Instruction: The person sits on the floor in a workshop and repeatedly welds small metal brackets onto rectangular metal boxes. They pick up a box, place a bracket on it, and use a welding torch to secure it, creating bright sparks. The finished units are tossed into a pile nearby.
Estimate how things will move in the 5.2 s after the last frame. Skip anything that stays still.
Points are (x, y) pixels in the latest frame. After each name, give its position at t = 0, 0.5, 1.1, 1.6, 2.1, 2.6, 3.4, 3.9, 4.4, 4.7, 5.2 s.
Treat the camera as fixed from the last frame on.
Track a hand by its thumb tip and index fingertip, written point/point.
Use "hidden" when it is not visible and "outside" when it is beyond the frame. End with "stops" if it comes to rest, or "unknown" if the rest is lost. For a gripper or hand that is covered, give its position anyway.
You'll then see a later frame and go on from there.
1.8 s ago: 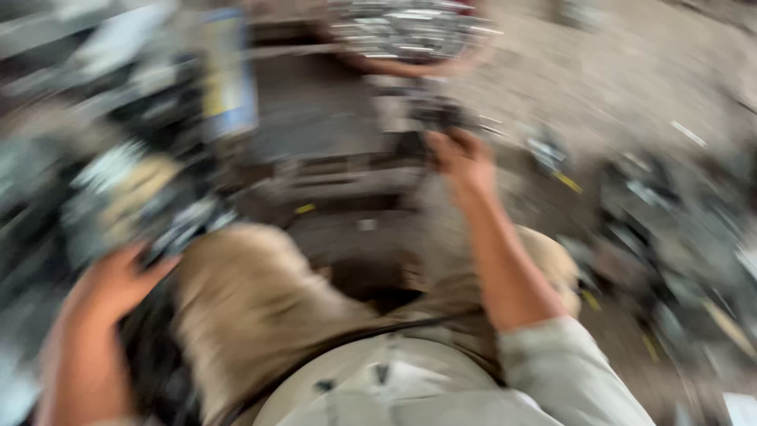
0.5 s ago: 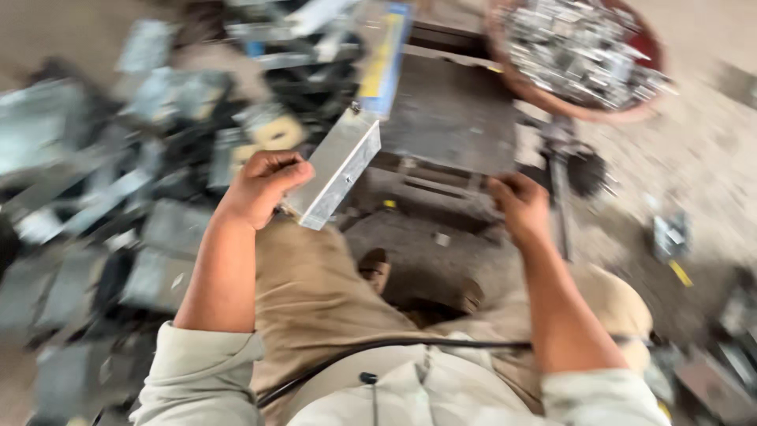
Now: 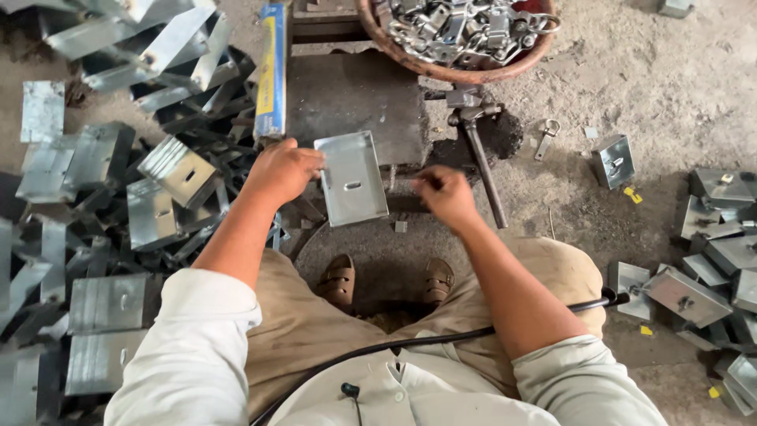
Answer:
slotted rectangular metal box: (351, 179) (347, 193) (354, 215) (354, 215) (363, 193) (375, 191) (373, 180) (377, 175) (355, 137) (363, 148) (359, 146)
metal bracket with ring: hidden hidden (462, 47) (410, 172) (350, 174) (362, 173) (359, 161) (363, 166) (346, 128) (355, 139) (349, 134)
ball-peen hammer: (478, 151) (478, 151) (478, 151) (478, 151) (461, 150) (459, 134) (373, 189) (533, 237) (461, 152) (467, 157) (442, 147)
welding torch (black electrode holder with cable): (617, 298) (617, 298) (617, 298) (617, 298) (617, 298) (617, 298) (617, 298) (617, 298) (617, 298) (617, 298) (627, 329)
left hand: (312, 172)/(321, 165) (418, 107)/(405, 96) (477, 54)/(448, 52) (405, 132)/(406, 134) (350, 143)/(339, 147) (366, 145)/(352, 148) (357, 139)/(354, 139) (350, 147)/(344, 132) (349, 188)/(349, 168) (351, 158)/(343, 135) (347, 133)/(346, 127)
right hand: (414, 185)/(417, 183) (379, 208)/(395, 195) (417, 175)/(428, 157) (417, 189)/(420, 156) (471, 181)/(482, 155) (468, 172)/(473, 164) (413, 230)/(428, 193) (621, 253)/(643, 220) (489, 194)/(488, 166) (478, 189)/(490, 169) (620, 294)/(638, 312)

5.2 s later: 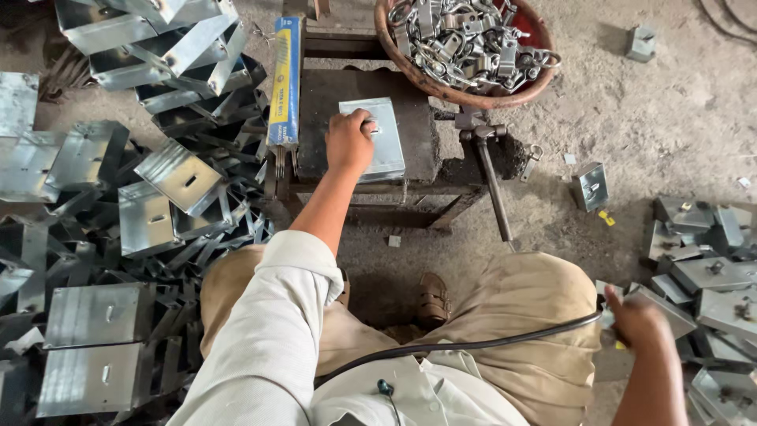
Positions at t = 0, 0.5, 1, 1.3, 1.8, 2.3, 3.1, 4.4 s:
slotted rectangular metal box: (376, 138) (367, 134) (362, 132) (359, 129) (357, 129) (359, 128) (360, 130) (364, 133)
metal bracket with ring: (371, 127) (364, 123) (358, 123) (355, 121) (353, 121) hidden hidden hidden
welding torch (black electrode holder with cable): (615, 315) (663, 252) (511, 191) (482, 191) (459, 196) stops
left hand: (369, 125)/(369, 119) (359, 118)/(357, 116) (351, 117)/(351, 115) (348, 115)/(347, 115) (346, 115)/(345, 113) (342, 114)/(343, 109) (339, 119)/(345, 112) (346, 113)/(345, 112)
right hand: (610, 284)/(623, 300) (668, 250)/(667, 240) (489, 194)/(519, 176) (455, 200)/(483, 176) (436, 202)/(461, 177) stops

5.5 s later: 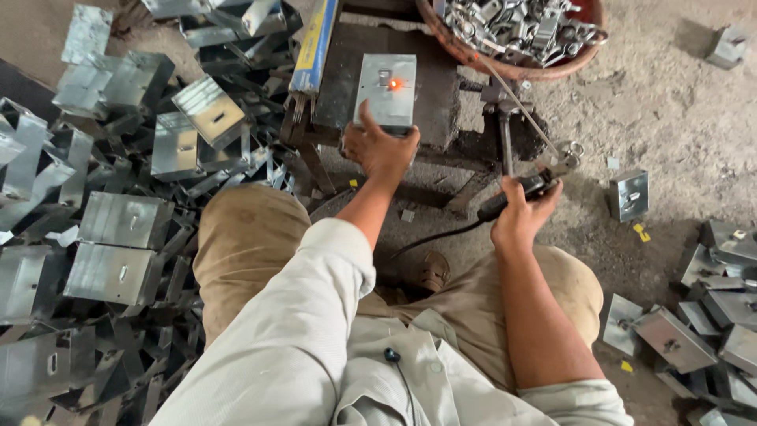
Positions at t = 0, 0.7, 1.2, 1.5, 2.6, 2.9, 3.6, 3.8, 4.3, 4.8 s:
slotted rectangular metal box: (387, 92) (392, 88) (412, 119) (417, 117) (418, 111) (417, 111) (422, 110) (416, 108) (410, 116) (410, 116)
metal bracket with ring: (386, 80) (385, 102) (414, 111) (420, 110) hidden hidden hidden hidden (410, 108) (410, 108)
welding torch (black electrode holder with cable): (524, 192) (537, 193) (524, 194) (510, 184) (504, 183) (505, 182) (514, 180) (516, 177) (435, 211) (417, 212)
left hand: (412, 132)/(363, 101) (343, 130)/(397, 129) (366, 155)/(362, 92) (369, 151)/(366, 90) (366, 146)/(369, 82) (368, 147)/(369, 86) (371, 146)/(371, 86) (371, 144)/(368, 72) (431, 243)/(435, 226) (444, 252)/(449, 237)
right hand: (510, 179)/(539, 171) (523, 184)/(556, 170) (512, 183)/(536, 167) (494, 183)/(515, 163) (486, 186)/(511, 164) (487, 185)/(509, 165) (490, 182)/(516, 161) (493, 177)/(521, 158) (421, 221)/(444, 188) (404, 222)/(411, 187)

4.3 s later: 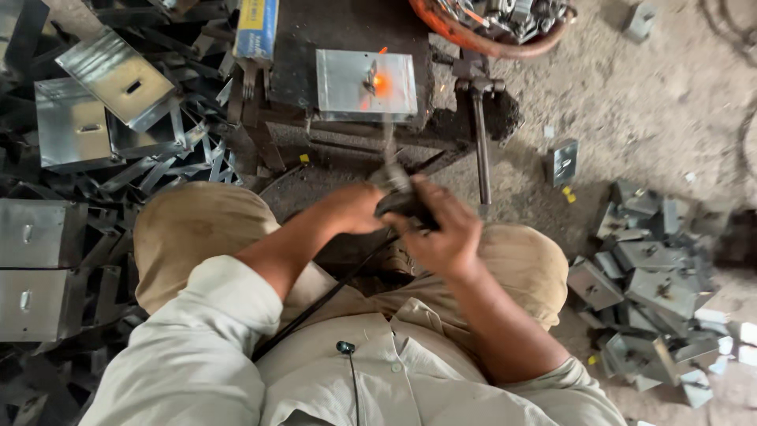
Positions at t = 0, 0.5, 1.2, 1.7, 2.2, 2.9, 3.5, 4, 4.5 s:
slotted rectangular metal box: (365, 85) (365, 85) (365, 85) (365, 85) (365, 85) (365, 85) (365, 85) (411, 95) (383, 97)
metal bracket with ring: (371, 80) (371, 80) (371, 80) (371, 80) (371, 80) (371, 80) (371, 80) (418, 92) hidden
welding torch (black electrode holder with cable): (405, 201) (384, 201) (377, 193) (380, 191) (385, 190) (448, 171) (593, 275) (568, 320) (520, 293)
left hand: (386, 227)/(388, 208) (395, 234)/(399, 218) (395, 234)/(402, 219) (395, 232)/(403, 218) (394, 230)/(404, 217) (385, 227)/(391, 217) (387, 296)/(404, 278) (363, 135)/(378, 49) (373, 146)/(413, 86)
right hand: (392, 213)/(418, 179) (370, 212)/(381, 174) (365, 207)/(373, 170) (368, 205)/(376, 168) (372, 203)/(384, 166) (451, 182)/(471, 149) (615, 267)/(592, 263) (565, 311)/(556, 303) (539, 307)/(534, 321)

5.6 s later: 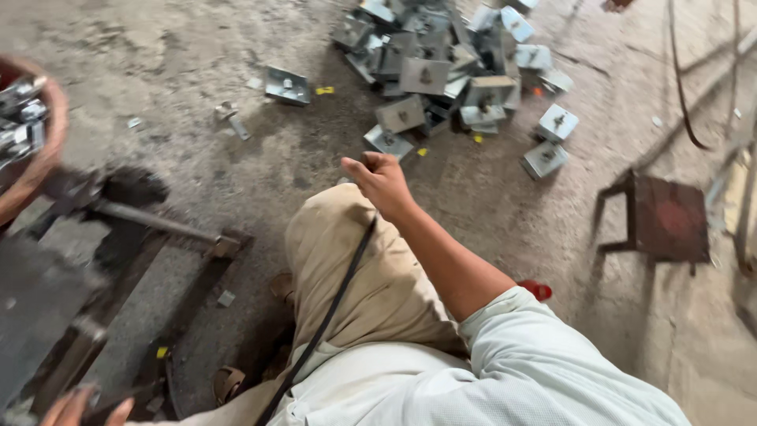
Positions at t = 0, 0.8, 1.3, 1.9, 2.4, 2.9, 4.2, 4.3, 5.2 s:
ball-peen hammer: (140, 219) (140, 219) (140, 219) (140, 219) (140, 219) (140, 219) (140, 219) (140, 219) (131, 145)
slotted rectangular metal box: hidden outside outside outside (45, 365) (59, 373) (59, 373) (59, 373) (71, 353)
metal bracket with ring: hidden hidden hidden hidden hidden hidden (109, 334) (53, 348) (41, 334)
left hand: (146, 373)/(112, 356) outside outside outside (80, 356)/(49, 339) outside (39, 340)/(56, 329) (4, 343)/(15, 335) outside
right hand: (345, 160)/(367, 181) (129, 273)/(150, 273) (113, 288)/(84, 242) (155, 291)/(140, 280) (131, 307)/(89, 265) (103, 303)/(48, 249) (174, 320)/(158, 302) (172, 269)/(156, 234) (217, 145)/(177, 155)

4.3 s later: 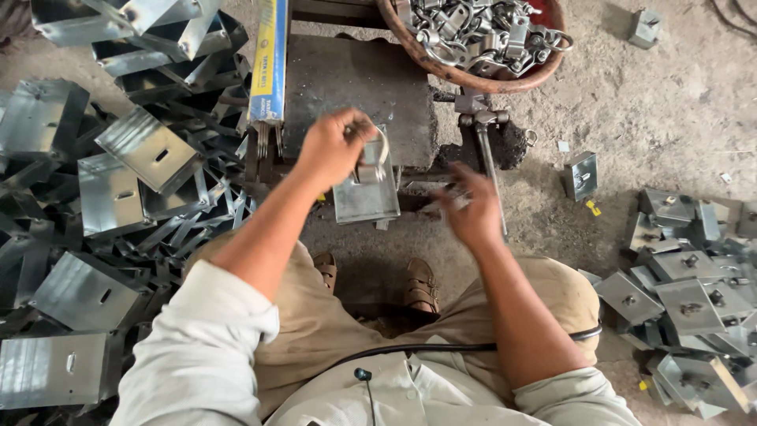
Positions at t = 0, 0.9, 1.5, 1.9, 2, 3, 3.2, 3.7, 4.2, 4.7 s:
ball-peen hammer: (487, 160) (723, 195) (521, 137) (525, 158) (501, 157) (491, 165) stops
welding torch (black electrode holder with cable): hidden hidden hidden hidden hidden hidden (583, 316) (648, 249) (493, 202) (451, 206)
slotted rectangular metal box: (365, 183) (368, 170) (374, 159) (374, 166) (374, 168) (356, 129) (359, 124) stops
metal bracket with ring: (373, 160) (370, 145) (369, 146) (363, 152) (366, 151) (354, 117) (359, 115) (361, 115) (353, 115) (352, 114)
left hand: (372, 133)/(372, 134) (367, 114)/(366, 118) (368, 124)/(365, 116) (352, 122)/(347, 116) (351, 122)/(345, 118) (355, 115)/(352, 111) (356, 112)/(355, 108) (351, 110)/(351, 106) (345, 111)/(344, 108) (343, 110)/(343, 108)
right hand: (438, 196)/(456, 171) (735, 237)/(686, 209) (502, 208)/(495, 198) (505, 199)/(508, 201) (496, 199)/(505, 199) (587, 252)/(602, 245) (579, 301)/(574, 318) (662, 250)/(644, 244) (481, 194)/(505, 181) (428, 209)/(451, 191)

